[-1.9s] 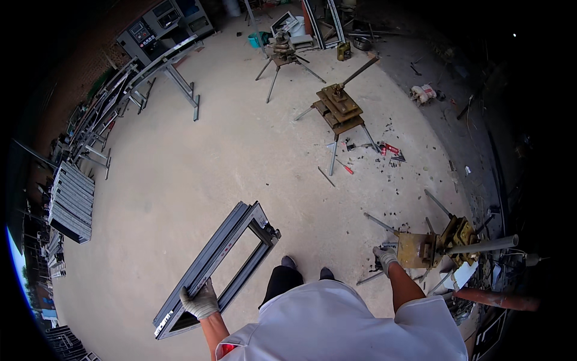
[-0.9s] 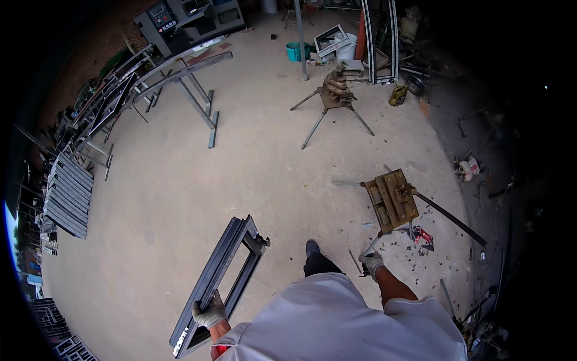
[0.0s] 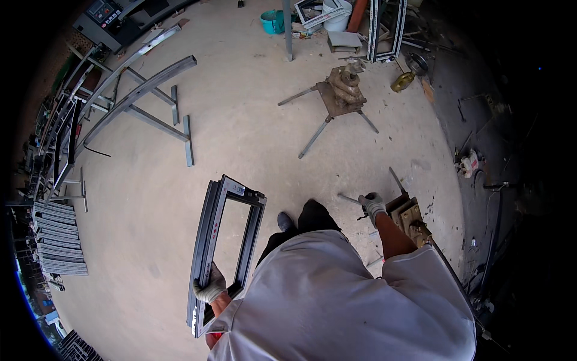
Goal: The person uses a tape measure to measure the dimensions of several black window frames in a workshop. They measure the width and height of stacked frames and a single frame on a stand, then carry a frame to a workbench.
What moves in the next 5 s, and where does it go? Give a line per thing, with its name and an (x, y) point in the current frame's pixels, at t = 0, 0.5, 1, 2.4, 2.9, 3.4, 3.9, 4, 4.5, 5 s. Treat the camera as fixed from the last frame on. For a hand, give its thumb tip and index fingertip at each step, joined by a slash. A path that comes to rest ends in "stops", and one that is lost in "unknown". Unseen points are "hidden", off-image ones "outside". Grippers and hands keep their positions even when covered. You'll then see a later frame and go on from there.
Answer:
black window sash with handle: (225, 248) (213, 202) (210, 178) (206, 181) (226, 153) (230, 139) (222, 139) (221, 140) (224, 140) (225, 137)
small black tape measure: (368, 202) (364, 134) (350, 103) (329, 92) (352, 68) (377, 80) stops
left hand: (191, 278)/(193, 267) (176, 231)/(181, 223) (177, 210)/(180, 200) (165, 199)/(170, 196) (178, 176)/(182, 175) (182, 149)/(186, 149) (180, 148)/(183, 149) (179, 148)/(182, 149) (180, 145)/(184, 146) (183, 143)/(187, 143)
right hand: (358, 196)/(365, 196) (352, 134)/(360, 136) (341, 107)/(347, 108) (326, 101)/(333, 99) (348, 78)/(360, 74) (368, 80)/(381, 85) (364, 81)/(375, 86) (364, 82)/(375, 86) (371, 81)/(382, 87) (381, 74)/(382, 85)

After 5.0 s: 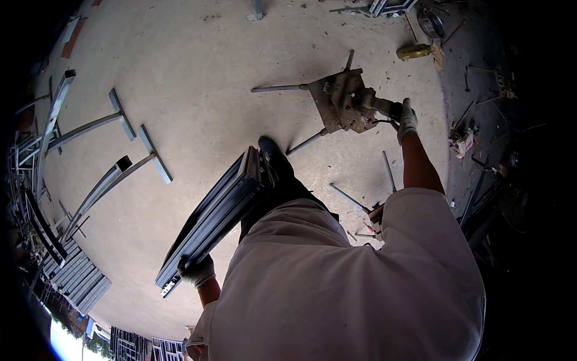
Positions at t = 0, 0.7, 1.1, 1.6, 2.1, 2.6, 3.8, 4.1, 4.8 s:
black window sash with handle: (215, 219) (194, 241) (165, 274) (141, 298) (121, 312) (102, 303) (47, 279) (43, 265) (46, 237)
left hand: (182, 259)/(182, 247) (174, 281)/(174, 272) (154, 312)/(149, 301) (140, 337)/(133, 326) (120, 341)/(115, 330) (99, 339)/(96, 329) unknown
right hand: (406, 96)/(402, 104) (290, 173)/(283, 143) (204, 209)/(198, 192) (154, 233)/(145, 221) (101, 250)/(107, 242) (101, 247)/(94, 239) (48, 252)/(46, 243) (44, 254)/(43, 248) (42, 233)/(46, 227)

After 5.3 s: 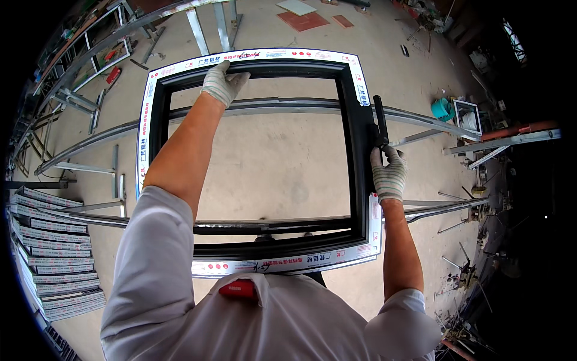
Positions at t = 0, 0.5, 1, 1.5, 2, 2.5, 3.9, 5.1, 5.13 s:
black window sash with handle: (260, 158) (257, 162) (253, 176) (255, 178) (249, 174) (243, 171) (245, 175) (258, 163) (258, 163)
left hand: (226, 61)/(232, 63) (211, 100)/(206, 95) (169, 226)/(135, 216) (168, 225)/(142, 217) (172, 221)/(145, 212) (173, 223)/(146, 212) (168, 222)/(141, 211) stops
right hand: (370, 150)/(382, 147) (352, 184)/(384, 163) (351, 179)/(380, 158) (352, 177)/(380, 157) (357, 174)/(386, 152) (360, 174)/(388, 152) (356, 182)/(383, 159) (353, 185)/(379, 163) (353, 185)/(378, 164)

